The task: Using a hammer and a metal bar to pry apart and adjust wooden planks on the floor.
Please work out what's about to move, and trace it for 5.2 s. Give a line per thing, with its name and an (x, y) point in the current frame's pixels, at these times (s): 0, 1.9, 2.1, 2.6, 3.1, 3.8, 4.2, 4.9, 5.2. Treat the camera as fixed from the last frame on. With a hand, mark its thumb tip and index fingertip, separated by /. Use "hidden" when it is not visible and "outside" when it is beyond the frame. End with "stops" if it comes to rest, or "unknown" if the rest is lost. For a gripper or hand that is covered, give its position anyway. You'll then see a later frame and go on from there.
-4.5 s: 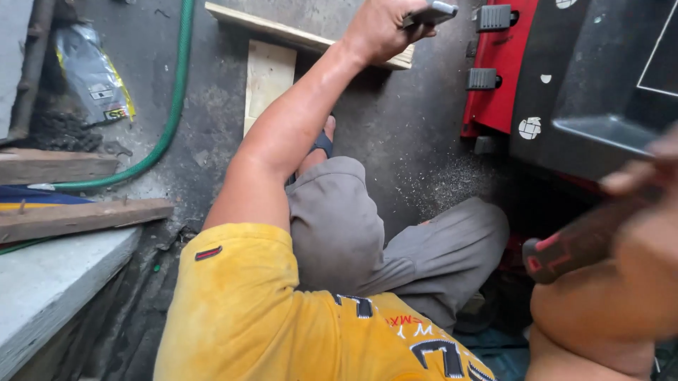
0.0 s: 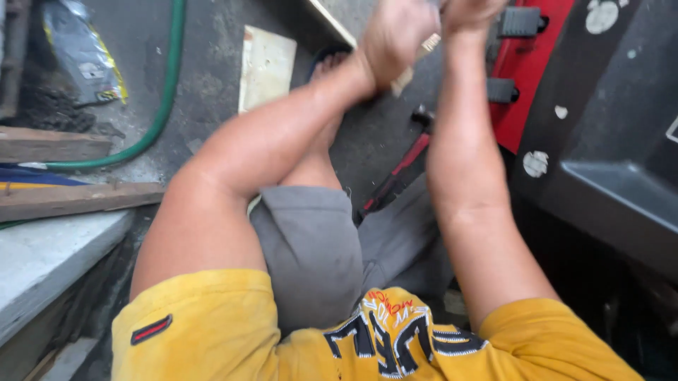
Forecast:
wooden plank with block nailed on one end: (344, 32) (403, 59) (412, 36) outside (369, 8) (351, 33) (370, 19) (392, 22) (387, 36)
left hand: (435, 23)/(425, 40) (405, 50)/(395, 41) (420, 27)/(408, 24) outside outside (377, 8)/outside (386, 16)/(372, 2) (387, 44)/(395, 10) (387, 89)/(401, 6)

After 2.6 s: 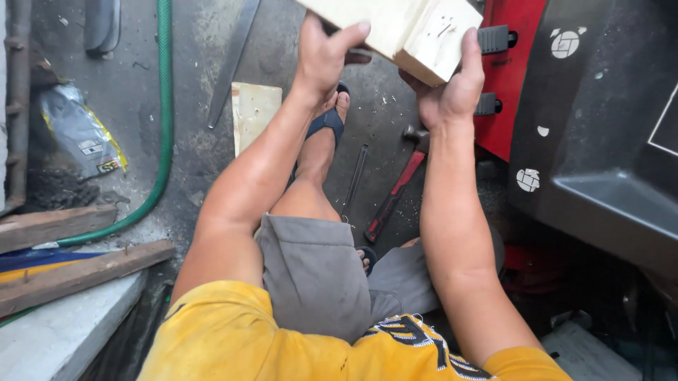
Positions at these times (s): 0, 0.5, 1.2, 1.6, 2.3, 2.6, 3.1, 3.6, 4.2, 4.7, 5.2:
wooden plank with block nailed on one end: (366, 16) (333, 58) (321, 79) (336, 67) (357, 67) (355, 80) (351, 76) (348, 84) (342, 74) (306, 67) (309, 65)
left hand: (367, 27)/(357, 10) (352, 49)/(331, 2) (341, 56)/(314, 49) (349, 65)/(334, 56) (356, 87)/(357, 58) (363, 126)/(364, 49) (345, 117)/(363, 47) (338, 133)/(356, 50) (337, 108)/(360, 72) (312, 26)/(293, 52) (305, 29)/(281, 39)
right hand: (475, 34)/(441, 17) (466, 22)/outside (452, 24)/(420, 13) (461, 27)/(423, 11) (412, 9)/outside (407, 13)/outside (386, 36)/outside (385, 47)/outside (383, 8)/outside (387, 138)/(396, 151) (391, 178)/(395, 180)

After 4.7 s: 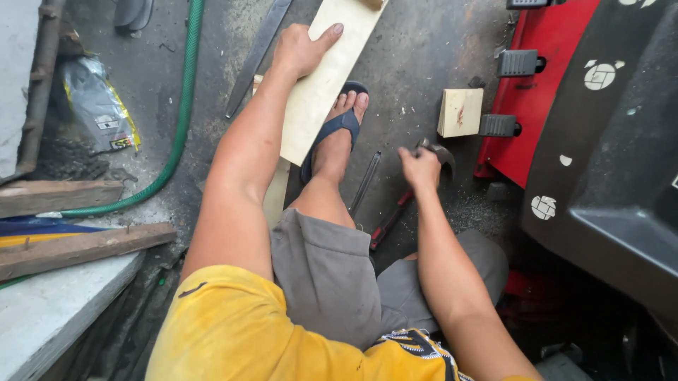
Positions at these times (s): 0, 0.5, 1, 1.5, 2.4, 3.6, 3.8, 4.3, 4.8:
claw hammer with red and black handle: (407, 197) (416, 182) (409, 114) (434, 51) (416, 45) (442, 56) (455, 4) outside outside
wooden plank with block nailed on one end: (328, 69) (331, 67) (327, 64) (324, 58) (328, 58) outside outside outside outside
left hand: (340, 29)/(317, 52) (333, 30)/(307, 38) (332, 33)/(306, 50) (326, 31)/(303, 57) (329, 34)/(304, 61) (391, 16)/outside (385, 42)/outside (382, 64)/(360, 1) (382, 68)/(361, 3)
right hand: (400, 148)/(407, 162) (399, 189)/(402, 191) (399, 108)/(401, 119) (439, 34)/(429, 42) (416, 38)/(406, 41) (433, 59)/(434, 46) (446, 1)/outside outside outside/(403, 9)

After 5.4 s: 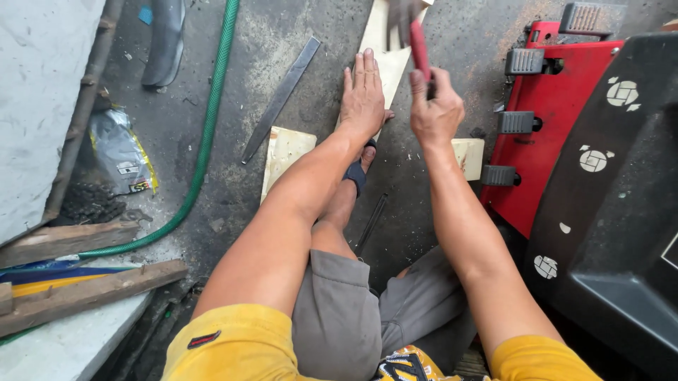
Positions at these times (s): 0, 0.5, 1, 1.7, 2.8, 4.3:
claw hammer with red and black handle: (422, 66) (446, 57) (447, 65) (442, 61) (456, 51) (468, 33)
wooden plank with block nailed on one end: (386, 55) (388, 49) (391, 46) (389, 47) (390, 42) (388, 41)
right hand: (415, 76)/(421, 80) (443, 60)/(436, 67) (450, 58)/(433, 75) (445, 61)/(428, 77) (465, 39)/(443, 74) (486, 5)/(455, 43)

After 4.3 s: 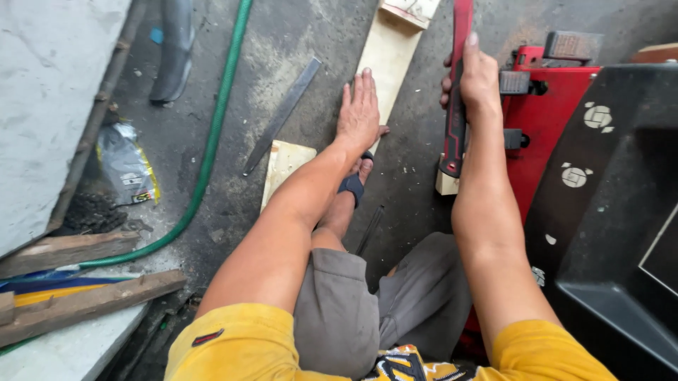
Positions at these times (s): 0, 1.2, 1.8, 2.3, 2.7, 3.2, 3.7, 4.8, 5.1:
claw hammer with red and black handle: (460, 58) (485, 32) (431, 49) (414, 143) (421, 115) (424, 109) (413, 141) stops
wooden plank with block nailed on one end: (386, 61) (386, 58) (386, 57) (385, 54) (383, 51) (382, 52) (394, 41) outside outside
left hand: (388, 131)/(373, 77) (388, 130)/(372, 76) (387, 130)/(373, 75) (384, 134)/(368, 78) (384, 128)/(367, 73) (391, 119)/(364, 67) (395, 99)/(387, 34) unknown
right hand: (476, 33)/(448, 65) outside (429, 48)/(425, 59) (415, 134)/(407, 148) (423, 102)/(407, 124) (415, 106)/(423, 116) (416, 113)/(439, 94) outside outside

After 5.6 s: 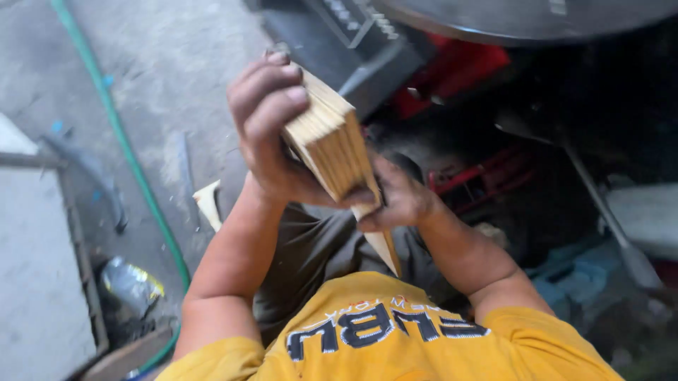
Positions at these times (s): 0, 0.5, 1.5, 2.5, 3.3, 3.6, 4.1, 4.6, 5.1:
wooden plank with block nailed on one end: (350, 175) (608, 155) (511, 79) (490, 91) (508, 79) (497, 70) (516, 124) (279, 191) (266, 168)
left hand: (361, 199)/(298, 92) (425, 146)/(415, 86) (387, 143)/(376, 102) (420, 146)/(418, 120) (387, 160)/(381, 141) (305, 189)/(289, 172) (183, 263)/(166, 256) (250, 186)/(260, 163) (198, 200)/(205, 196)
right hand: (364, 222)/(337, 151) (601, 169)/(625, 111) (501, 92)/(542, 51) (485, 99)/(516, 78) (504, 73)/(518, 50) (504, 59)/(517, 50) (508, 136)/(548, 83) (290, 185)/(276, 135) (316, 159)/(318, 156)

